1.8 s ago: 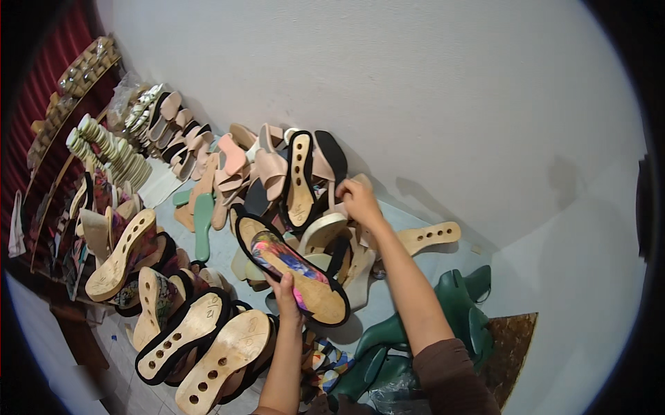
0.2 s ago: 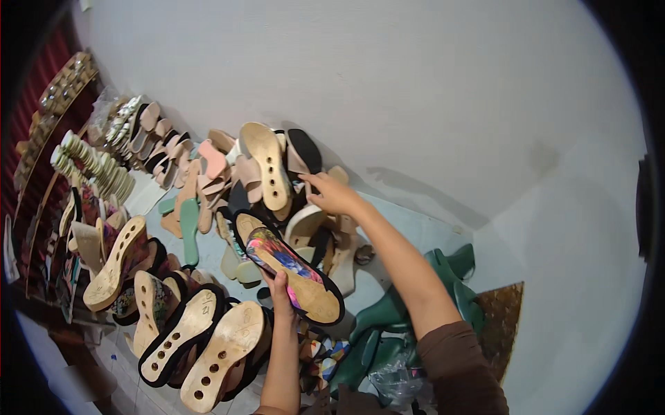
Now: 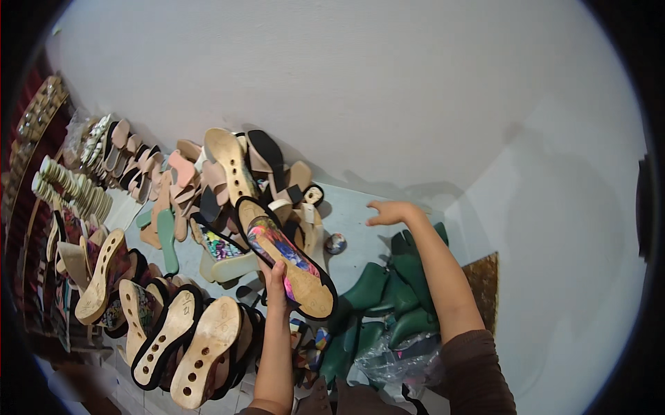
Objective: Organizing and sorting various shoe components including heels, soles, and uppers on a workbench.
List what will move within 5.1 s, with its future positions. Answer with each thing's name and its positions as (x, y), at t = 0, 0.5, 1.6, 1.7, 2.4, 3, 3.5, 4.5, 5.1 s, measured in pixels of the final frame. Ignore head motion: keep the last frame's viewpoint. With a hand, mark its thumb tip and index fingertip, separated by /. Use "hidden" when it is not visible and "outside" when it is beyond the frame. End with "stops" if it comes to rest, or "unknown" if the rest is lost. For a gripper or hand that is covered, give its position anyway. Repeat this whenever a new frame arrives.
pink floral wedge sole with black trim: (285, 258) (317, 269) (271, 269) (278, 266) (366, 186) (388, 193) (390, 195) (392, 199) (387, 221)
turquoise floral wedge sole with black trim: hidden (347, 354) hidden hidden (431, 217) (407, 195) (405, 193) (416, 198) (393, 223)
green plastic shoe last: (410, 268) (418, 281) (325, 267) (329, 268) (343, 278) stops
left hand: (276, 264)/(267, 245) (312, 276)/(298, 248) (268, 278)/(254, 245) (275, 275)/(259, 242) (381, 211)/(329, 180) (382, 209)/(362, 180) (373, 211)/(359, 184) (381, 202)/(363, 181) (370, 217)/(355, 203)
right hand: (364, 227)/(366, 205) (398, 265)/(399, 236) (314, 270)/(343, 246) (317, 273)/(342, 249) (374, 236)/(381, 208) (387, 221)/(399, 201) (384, 221)/(401, 204) (391, 218)/(399, 201) (384, 225)/(385, 221)

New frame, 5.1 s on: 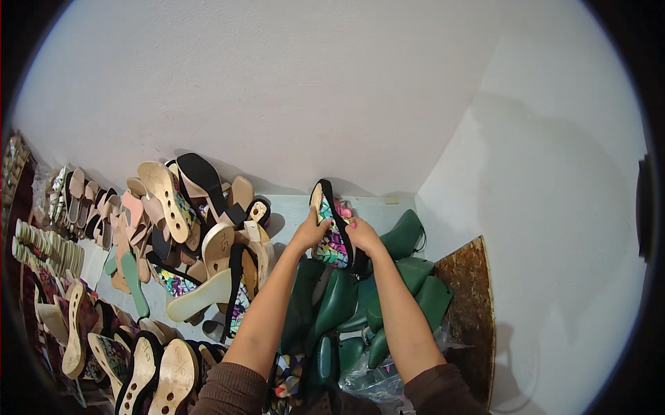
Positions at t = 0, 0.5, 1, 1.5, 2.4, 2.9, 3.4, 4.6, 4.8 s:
pink floral wedge sole with black trim: (345, 220) (344, 216) (338, 215) (343, 216) (335, 222) (328, 192) (340, 203) (346, 193) (330, 221)
turquoise floral wedge sole with black trim: (328, 230) (326, 230) (325, 230) (325, 234) (324, 241) (315, 251) (315, 251) (308, 230) (304, 217)
left hand: (325, 220)/(307, 207) (323, 223)/(308, 215) (320, 225)/(311, 216) (315, 233)/(301, 215) (320, 242)/(303, 224) (274, 202)/(300, 198) (351, 245)/(331, 205) (315, 222)/(303, 214) (311, 218)/(308, 218)
right hand: (341, 226)/(343, 221) (348, 236)/(356, 225) (344, 236)/(349, 225) (343, 237)/(354, 221) (342, 243)/(346, 223) (362, 217)/(358, 200) (345, 203)/(341, 203) (344, 223)/(343, 193) (343, 223)/(332, 201)

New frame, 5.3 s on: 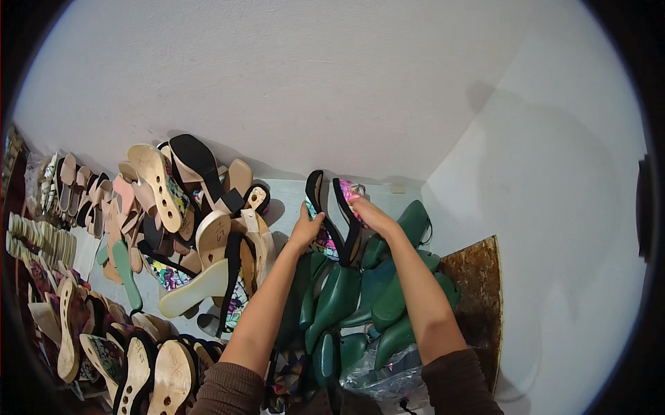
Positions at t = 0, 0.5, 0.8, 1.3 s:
pink floral wedge sole with black trim: (350, 213) (337, 201) (337, 204) (348, 218)
turquoise floral wedge sole with black trim: (322, 221) (319, 222) (325, 223) (346, 291)
left hand: (318, 214)/(302, 201) (322, 214)/(298, 201) (323, 214)/(294, 200) (326, 228)/(300, 206)
right hand: (344, 217)/(342, 201) (344, 220)/(348, 195) (333, 233)/(344, 201) (350, 251)/(354, 216)

